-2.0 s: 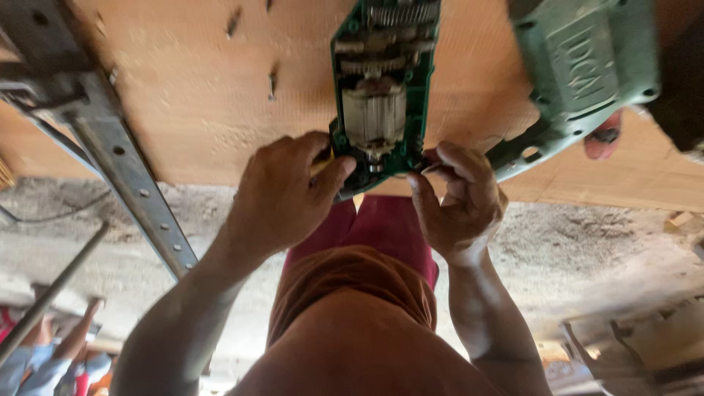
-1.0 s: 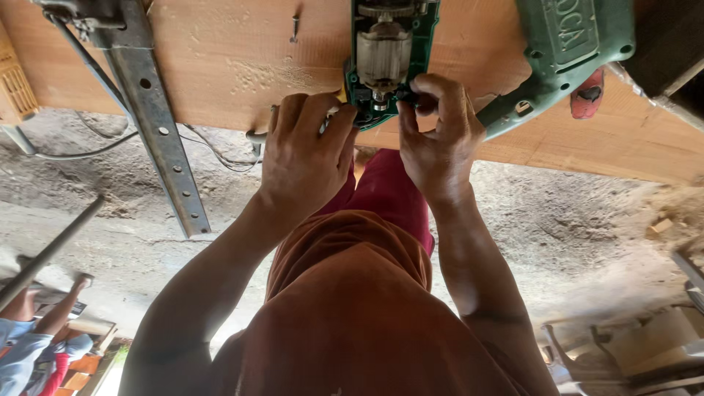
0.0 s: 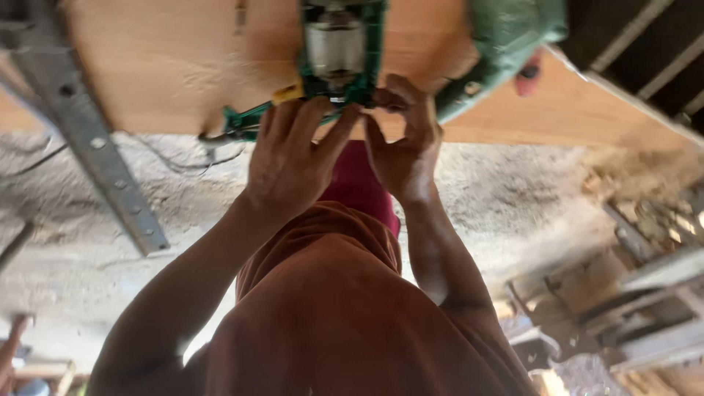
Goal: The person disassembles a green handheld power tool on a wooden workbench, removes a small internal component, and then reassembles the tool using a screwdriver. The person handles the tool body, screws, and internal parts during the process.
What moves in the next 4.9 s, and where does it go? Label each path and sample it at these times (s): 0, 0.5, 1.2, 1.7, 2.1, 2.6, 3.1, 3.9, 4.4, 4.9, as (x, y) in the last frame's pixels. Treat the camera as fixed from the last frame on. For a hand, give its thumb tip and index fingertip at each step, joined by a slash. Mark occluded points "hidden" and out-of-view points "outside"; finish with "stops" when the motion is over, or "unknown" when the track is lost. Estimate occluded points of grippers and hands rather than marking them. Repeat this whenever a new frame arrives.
red-handled screwdriver: (529, 69) (524, 66) (454, 148) (402, 132) (390, 128) (390, 122) (411, 112) (531, 85) (533, 105) (533, 105)
opened green drill body: (334, 66) (330, 61) (329, 70) (334, 70) (340, 66) (339, 70) (335, 75) (337, 83) (338, 85) (342, 90)
small black carbon brush holder: (368, 100) (368, 111) (367, 127) (367, 127) (367, 127) (367, 127) (367, 127) hidden hidden (375, 89)
left hand: (339, 133)/(352, 108) (345, 114)/(363, 69) (353, 125)/(353, 119) (363, 125)/(361, 114) (367, 123)/(364, 112) (366, 122)/(363, 111) (365, 121)/(360, 115) (348, 116)/(350, 107) (317, 80)/(318, 70) (318, 84)/(316, 78)
right hand: (368, 117)/(394, 81) (517, 71)/(540, 53) (462, 151)/(475, 136) (411, 128)/(428, 119) (404, 121)/(418, 115) (415, 106)/(438, 114) (432, 98)/(490, 105) (525, 91)/(548, 78) (369, 83)/(377, 60) (373, 75)/(384, 72)

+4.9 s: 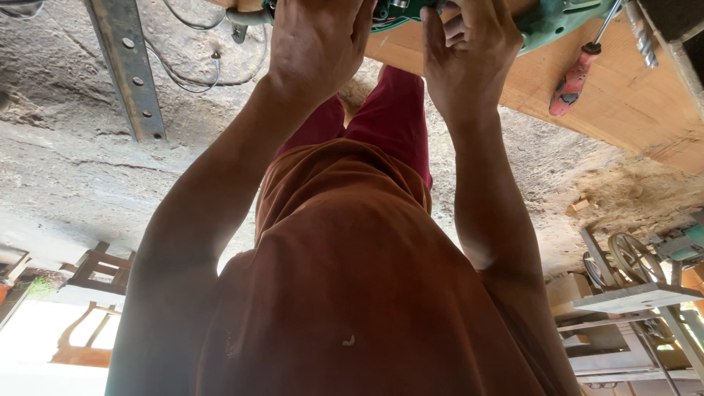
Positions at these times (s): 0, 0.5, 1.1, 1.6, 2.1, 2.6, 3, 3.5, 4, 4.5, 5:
opened green drill body: (391, 9) (406, 11) (408, 12) (409, 12) (410, 13) (411, 12) (412, 14) (414, 17) stops
left hand: outside (395, 12)/outside (392, 33)/outside (396, 40)/outside (394, 39)/(409, 0) (392, 37)/outside (393, 39)/(410, 1) (394, 29)/outside (397, 35)/(415, 5) stops
right hand: (426, 2)/outside (421, 5)/outside outside (420, 5)/(434, 2) (422, 11)/(432, 8) (427, 13)/(435, 14) (425, 14)/(434, 12) (437, 7)/(442, 12) (433, 10)/(447, 10) (439, 0)/(445, 10) outside/(461, 18)

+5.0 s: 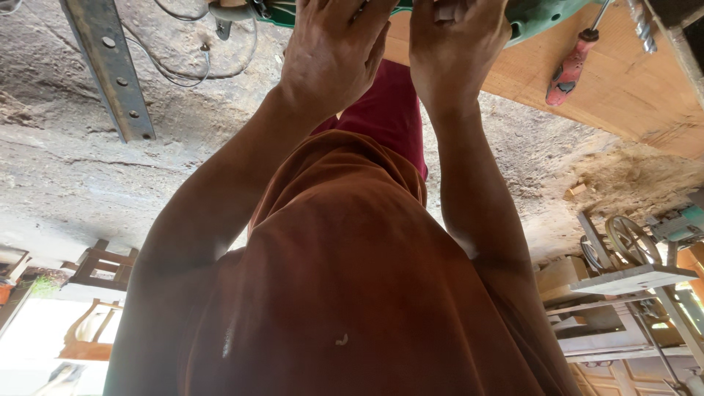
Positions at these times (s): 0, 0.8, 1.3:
opened green drill body: (400, 4) (403, 11) (372, 12)
left hand: (377, 24)/outside (369, 29)/outside (355, 33)/(398, 1)
right hand: outside/(447, 2) outside/(453, 18) outside/(446, 25)

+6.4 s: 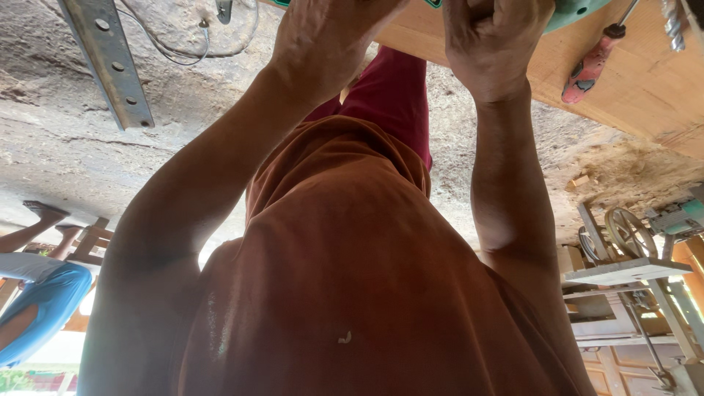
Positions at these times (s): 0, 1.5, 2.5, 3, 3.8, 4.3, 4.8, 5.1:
opened green drill body: (427, 2) outside outside outside outside outside outside outside
left hand: (371, 13)/outside (357, 1)/outside (375, 2)/outside outside (357, 9)/outside (367, 12)/outside unknown
right hand: outside/(471, 9) outside/(469, 11) outside outside outside outside outside outside

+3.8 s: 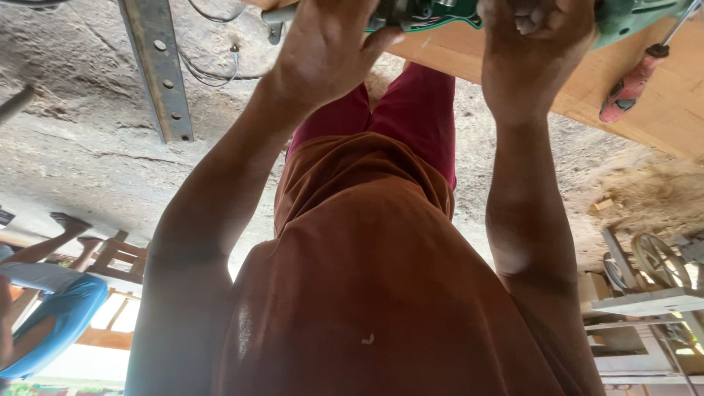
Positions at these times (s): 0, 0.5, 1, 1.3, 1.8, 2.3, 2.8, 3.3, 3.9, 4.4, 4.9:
opened green drill body: (418, 13) (428, 9) (434, 14) (440, 16) (444, 16) (445, 16) (440, 9) (435, 2) (435, 2) outside outside
small black carbon brush holder: hidden hidden hidden hidden hidden hidden outside outside outside (491, 14) (482, 15)
right hand: outside/(520, 2) outside outside outside outside outside/(506, 4) outside outside outside (496, 26)/outside (493, 15)/outside

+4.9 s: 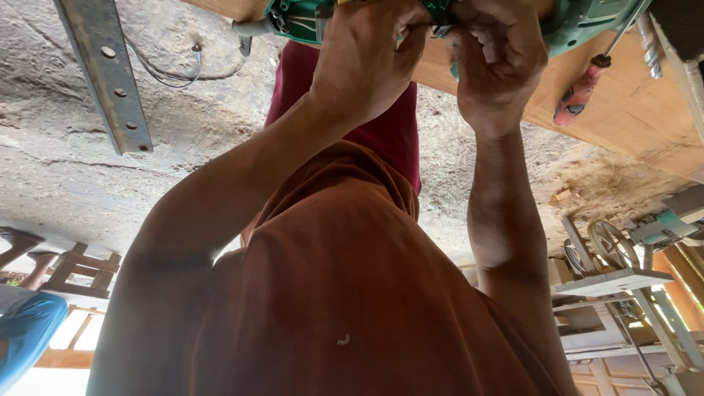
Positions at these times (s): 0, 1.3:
opened green drill body: (424, 9) (380, 16)
small black carbon brush holder: (443, 26) (440, 11)
left hand: (426, 21)/(419, 27) (430, 61)/(415, 4)
right hand: (453, 26)/outside (445, 8)/outside

